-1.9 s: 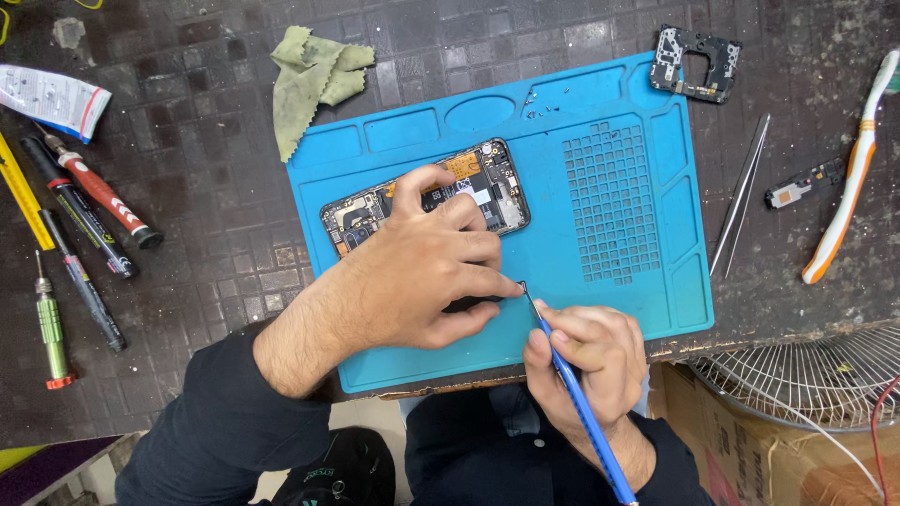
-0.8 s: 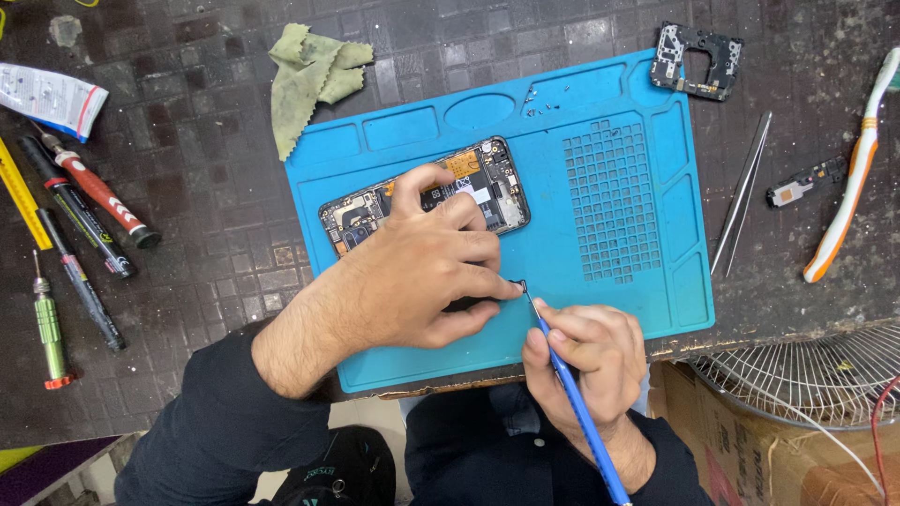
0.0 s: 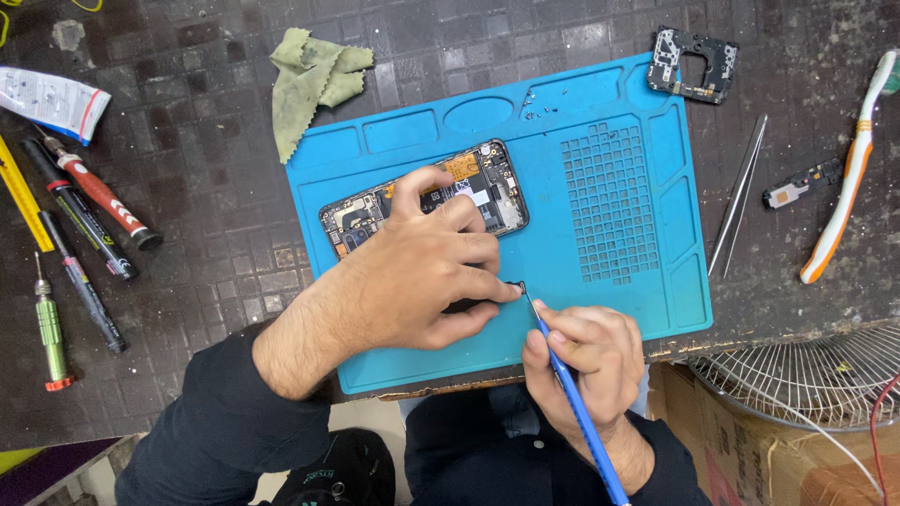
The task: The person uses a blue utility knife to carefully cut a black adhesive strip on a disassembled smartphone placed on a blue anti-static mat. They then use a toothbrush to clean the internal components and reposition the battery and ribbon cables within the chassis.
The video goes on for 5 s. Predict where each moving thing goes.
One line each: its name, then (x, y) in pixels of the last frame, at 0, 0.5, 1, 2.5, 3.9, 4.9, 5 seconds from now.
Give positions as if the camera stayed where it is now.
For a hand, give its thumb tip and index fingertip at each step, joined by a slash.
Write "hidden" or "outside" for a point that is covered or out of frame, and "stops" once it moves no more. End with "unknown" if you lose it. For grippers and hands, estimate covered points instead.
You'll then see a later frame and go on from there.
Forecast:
blue utility knife: (577, 398) (576, 397) (574, 397) (569, 377) stops

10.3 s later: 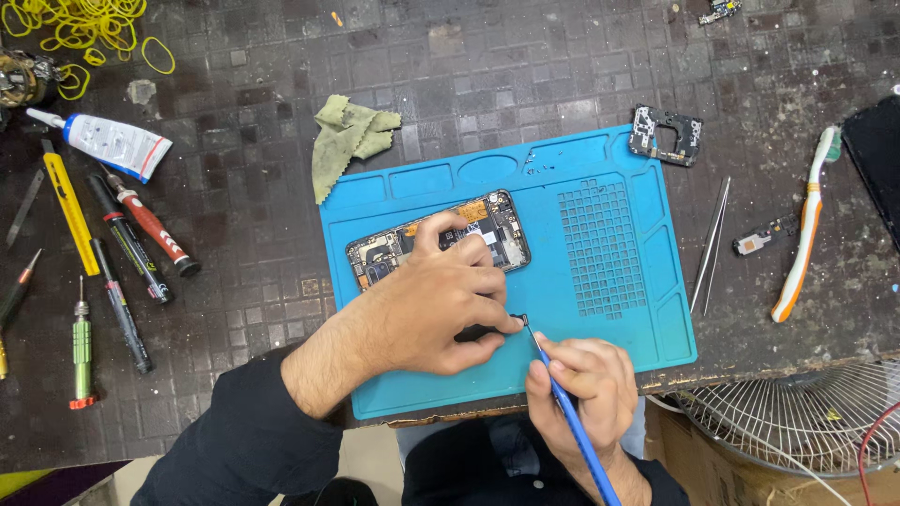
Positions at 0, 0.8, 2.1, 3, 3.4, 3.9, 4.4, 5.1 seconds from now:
blue utility knife: (570, 409) (579, 418) (576, 418) (578, 416) (578, 415) (576, 414) (612, 433) (701, 219)
left hand: (500, 341)/(509, 335) (489, 335)/(476, 343) (360, 167)/(353, 161) (435, 228)/(430, 216) (455, 258)/(438, 227) (456, 257)/(441, 224) (455, 258)/(440, 224) (465, 295)/(451, 220)
right hand: (530, 355)/(560, 368) (542, 361)/(575, 369) (540, 360)/(572, 364) (543, 361)/(575, 364) (541, 358)/(572, 363) (539, 363)/(572, 365) (543, 388)/(565, 381) (663, 271)/(746, 233)

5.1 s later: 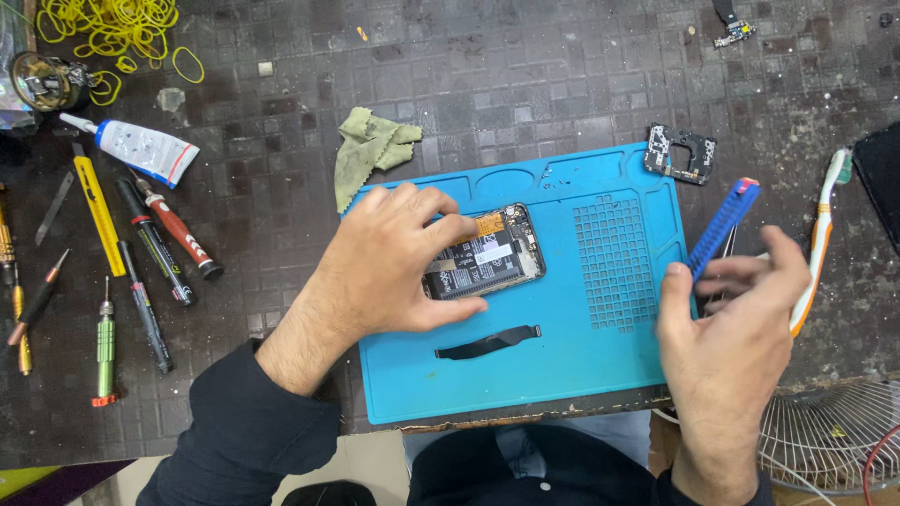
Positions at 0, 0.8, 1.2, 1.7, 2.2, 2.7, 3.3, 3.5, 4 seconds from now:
blue utility knife: (716, 236) (696, 252) stops
black ribbon cable: (488, 344) (488, 344) (488, 344) (488, 344) (488, 344) (488, 344) (489, 350) (496, 343) (509, 360)
opened smartphone: (456, 260) (448, 264) (454, 264) (456, 260) (460, 258) (462, 261) (464, 269) (462, 276) (468, 290)
left hand: (482, 304)/(470, 230) (477, 306)/(480, 221) (474, 296)/(504, 213) (473, 295)/(510, 213) (479, 295)/(515, 211) (479, 296)/(513, 214) (483, 303)/(518, 223) (482, 312)/(522, 230) (487, 333)/(528, 252)
right hand: (677, 286)/(761, 252) (505, 301)/(514, 236) (491, 300)/(521, 231) (540, 284)/(551, 229) (571, 294)/(569, 244) (560, 291)/(546, 245) (528, 354)/(530, 332) (528, 350)/(538, 335) (552, 378)/(565, 354)

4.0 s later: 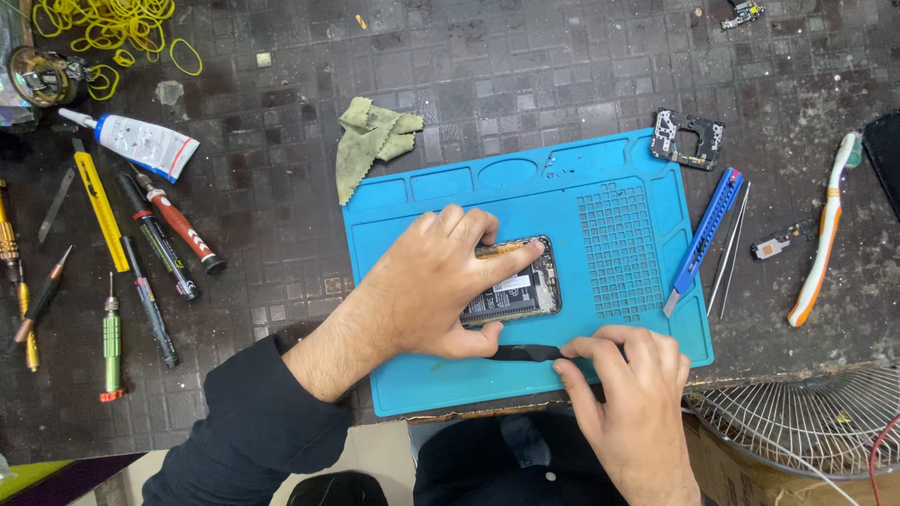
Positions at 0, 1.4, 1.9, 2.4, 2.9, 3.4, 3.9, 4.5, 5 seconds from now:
white and orange toothbrush: (827, 231) (827, 231) (861, 268) (632, 334) (631, 330) (636, 342) (639, 342) (630, 350) (722, 295)
left hand: (493, 327)/(534, 245) (515, 329)/(549, 247) stops
right hand: (559, 370)/(572, 347) (706, 281)/(752, 267) (838, 317)/(857, 270) (697, 400)/(638, 330) (694, 411)/(634, 338) (679, 415)/(632, 337) (696, 405)/(638, 332) (677, 420)/(636, 350) unknown

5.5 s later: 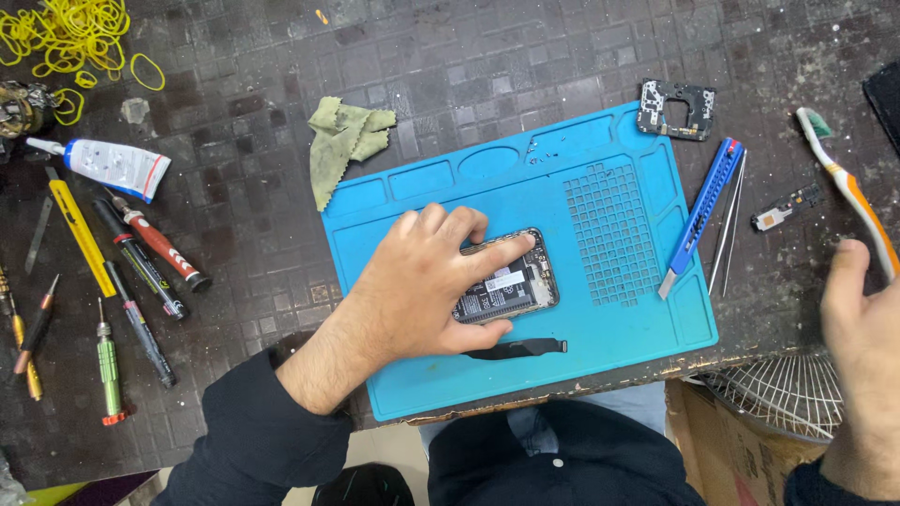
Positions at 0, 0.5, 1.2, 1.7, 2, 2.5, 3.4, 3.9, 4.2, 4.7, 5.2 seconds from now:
black ribbon cable: (512, 349) (509, 351) (505, 366) (472, 285) (476, 284) (481, 280) stops
left hand: (504, 326)/(529, 239) (507, 328)/(528, 237) (507, 336)/(530, 235) (478, 285)/(492, 231) (476, 301)/(492, 239) (473, 295)/(492, 241) (476, 285)/(508, 253) (471, 288)/(515, 263) (468, 286)/(515, 264) (471, 282)/(507, 258) (487, 294)/(506, 261)
right hand: (833, 259)/(860, 229) (544, 359)/(544, 333) (522, 364)/(520, 349) (495, 306)/(490, 280) (496, 332)/(480, 282) (526, 323)/(522, 269) (540, 321)/(528, 260) (568, 296)/(533, 252) (574, 290)/(538, 250) stops

